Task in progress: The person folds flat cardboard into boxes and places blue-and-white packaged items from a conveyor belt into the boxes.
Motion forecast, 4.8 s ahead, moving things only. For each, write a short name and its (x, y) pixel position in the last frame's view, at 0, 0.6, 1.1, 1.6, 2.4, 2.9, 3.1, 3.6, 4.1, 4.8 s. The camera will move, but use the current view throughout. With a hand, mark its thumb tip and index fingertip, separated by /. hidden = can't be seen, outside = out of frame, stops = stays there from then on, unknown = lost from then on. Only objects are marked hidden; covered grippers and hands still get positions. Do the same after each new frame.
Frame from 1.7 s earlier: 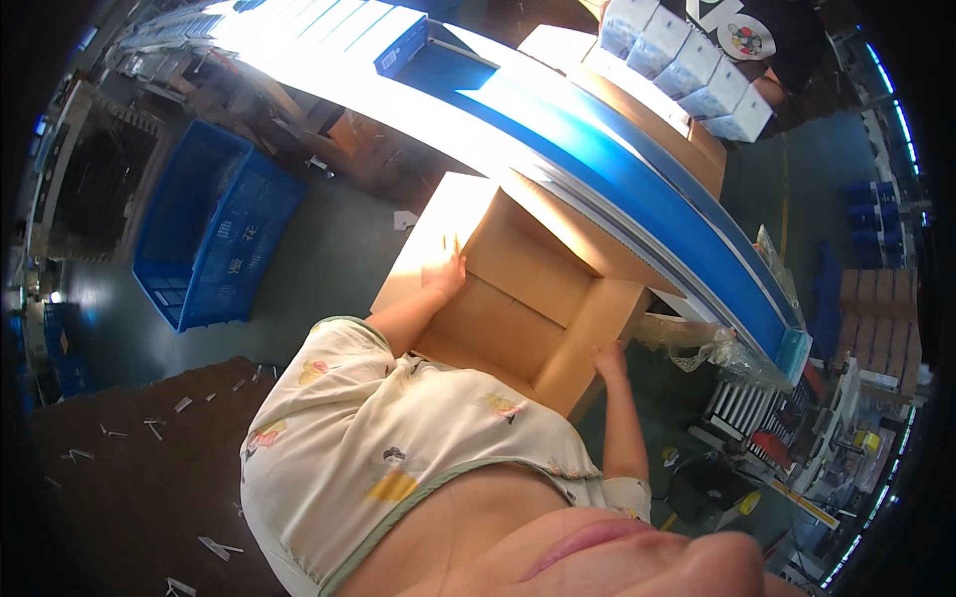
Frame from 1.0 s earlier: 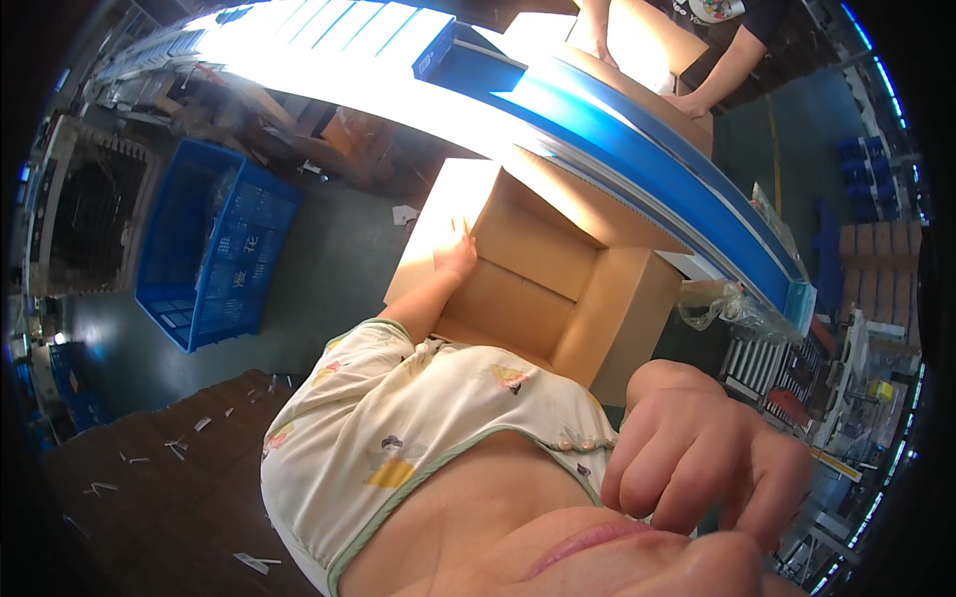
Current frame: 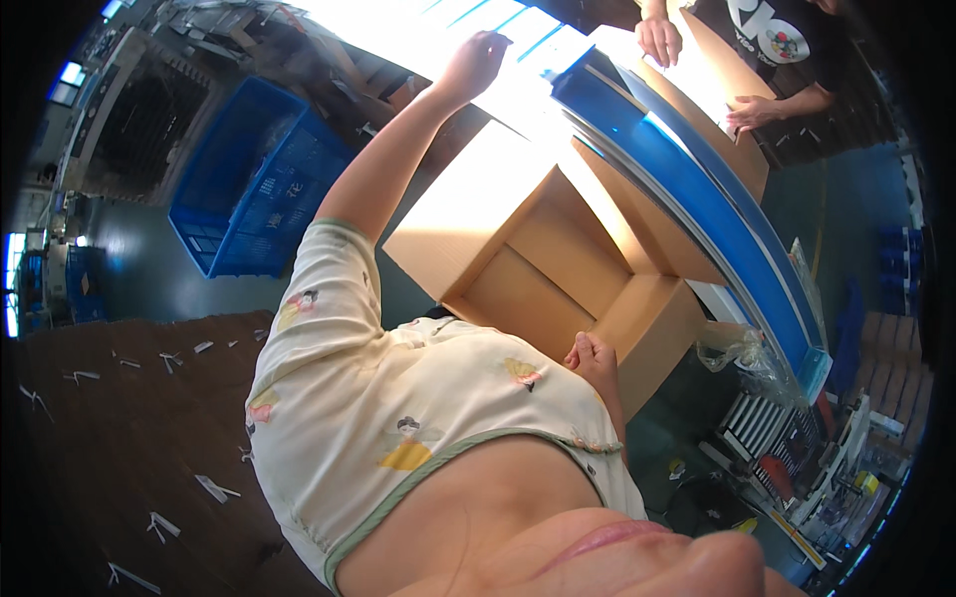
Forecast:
row of five blue-and-white packs: (500, 33) (524, 48) (639, 124) (650, 130) (525, 350) (514, 330) (521, 325) stops
row of five blue-and-white packs: hidden hidden outside outside outside outside outside (537, 42) (644, 109) (701, 121)
left hand: (501, 51)/(503, 44) (475, 13)/outside (589, 90)/(566, 54) (607, 98)/(590, 65) (505, 300)/(486, 279) (516, 306)/(515, 299) (564, 141)/(569, 134) (499, 27)/(482, 6) (595, 90)/(570, 50) (632, 100)/(607, 42)
right hand: (581, 333)/(575, 354) (620, 306)/(610, 326) (688, 172)/(718, 177) (695, 174)/(715, 181) (571, 363)/(585, 362) (532, 349)/(529, 325) (556, 330)/(558, 316) (571, 321)/(571, 309) (699, 192)/(727, 186) (750, 197)/(798, 199)

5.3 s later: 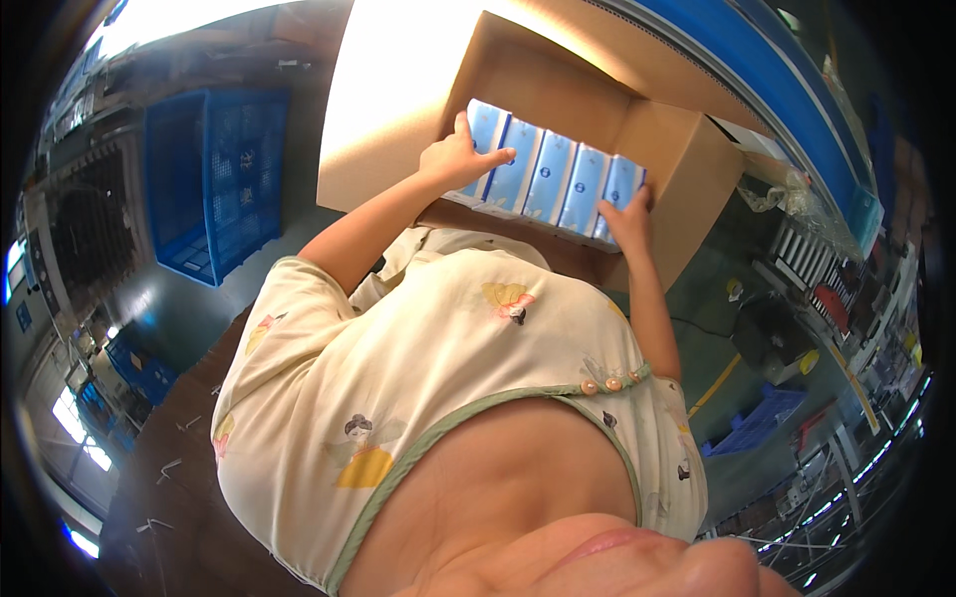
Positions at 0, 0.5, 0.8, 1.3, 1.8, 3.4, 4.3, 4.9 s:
row of five blue-and-white packs: (550, 176) (532, 154) (533, 161) stops
row of five blue-and-white packs: outside outside outside outside outside (548, 117) stops
left hand: (512, 162)/(464, 118) (518, 137)/(508, 135) (501, 134)/(511, 130) outside outside (536, 89)/(528, 81) outside outside
right hand: (602, 202)/(638, 181) (555, 140)/(550, 142) (553, 150)/(552, 138) (744, 75)/(715, 80) outside (567, 93)/(564, 98) (607, 190)/(603, 179) (676, 70)/(683, 48)

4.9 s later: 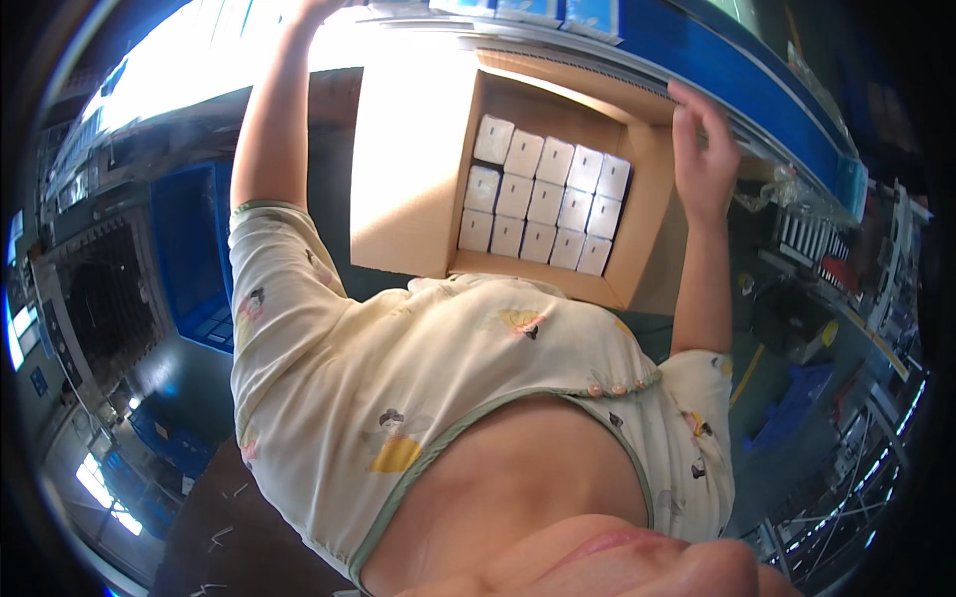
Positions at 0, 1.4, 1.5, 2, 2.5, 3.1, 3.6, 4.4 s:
row of five blue-and-white packs: (471, 6) (569, 132) (567, 134) (563, 143) (566, 124) stops
row of five blue-and-white packs: hidden hidden hidden hidden hidden outside outside (541, 251)
left hand: outside (530, 135)/(501, 96) (530, 138)/(524, 103) (547, 107)/(537, 101) (538, 159)/(535, 130) outside outside (533, 211)/(511, 211)
right hand: (671, 112)/(675, 89) (611, 181)/(649, 161) (610, 186)/(638, 156) (575, 114)/(581, 102) (590, 179)/(592, 151) (643, 148)/(637, 122) (653, 3)/(668, 3) (565, 222)/(567, 223)

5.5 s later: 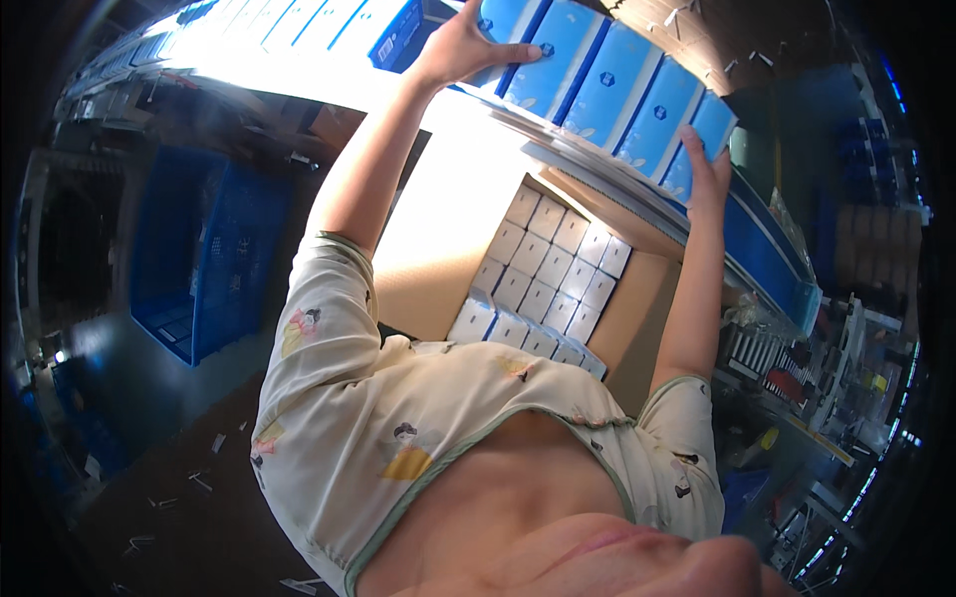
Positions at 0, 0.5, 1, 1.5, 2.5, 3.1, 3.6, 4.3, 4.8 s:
row of five blue-and-white packs: (608, 87) (550, 333) (543, 312) (553, 321) stops
row of five blue-and-white packs: (314, 22) (357, 22) (391, 24) (417, 27) (623, 289) (565, 271) stops
row of five blue-and-white packs: hidden hidden hidden hidden hidden hidden (396, 37) (411, 33) (583, 101)
left hand: (543, 65)/(499, 6) (521, 295)/(493, 267) (543, 266)/(537, 256) (336, 15)/(316, 4) (569, 263)/(533, 174) (566, 226)/(540, 227) (365, 36)/(341, 21) (361, 13)/outside (496, 61)/(492, 31)
right hand: (688, 135)/(701, 130) (591, 321)/(599, 323) (575, 296)/(575, 300) (584, 302)/(586, 299) (666, 321)/(690, 298) (607, 245)/(598, 251) (595, 259)/(594, 262) (646, 249)/(639, 231) (649, 134)/(654, 133)

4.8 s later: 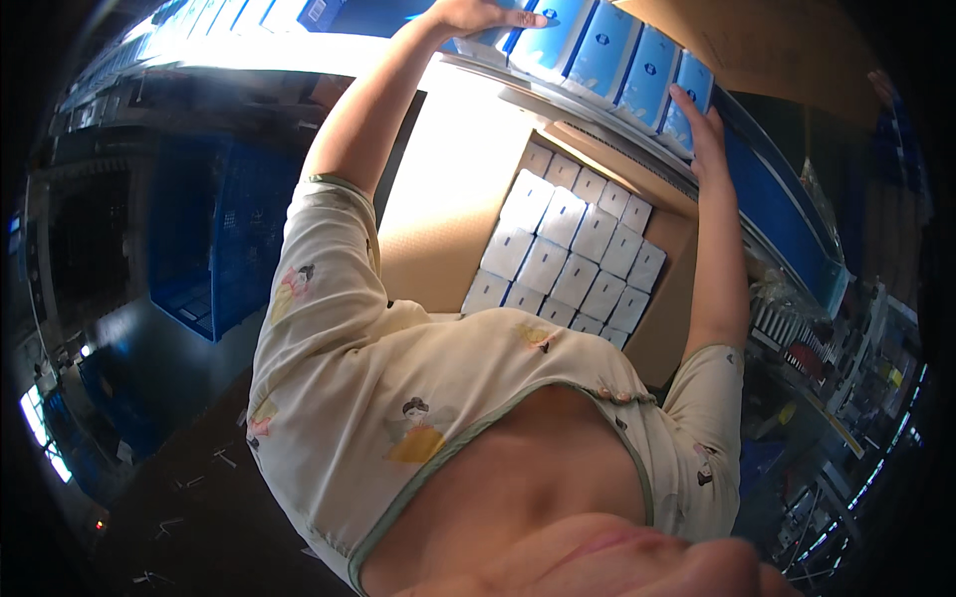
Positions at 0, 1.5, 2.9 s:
row of five blue-and-white packs: (603, 52) (620, 199) (618, 203)
left hand: (506, 10)/outside (580, 183)/(588, 149) (461, 335)/(463, 342)
right hand: (677, 91)/(682, 90) (638, 220)/(646, 196) (612, 392)/(588, 388)

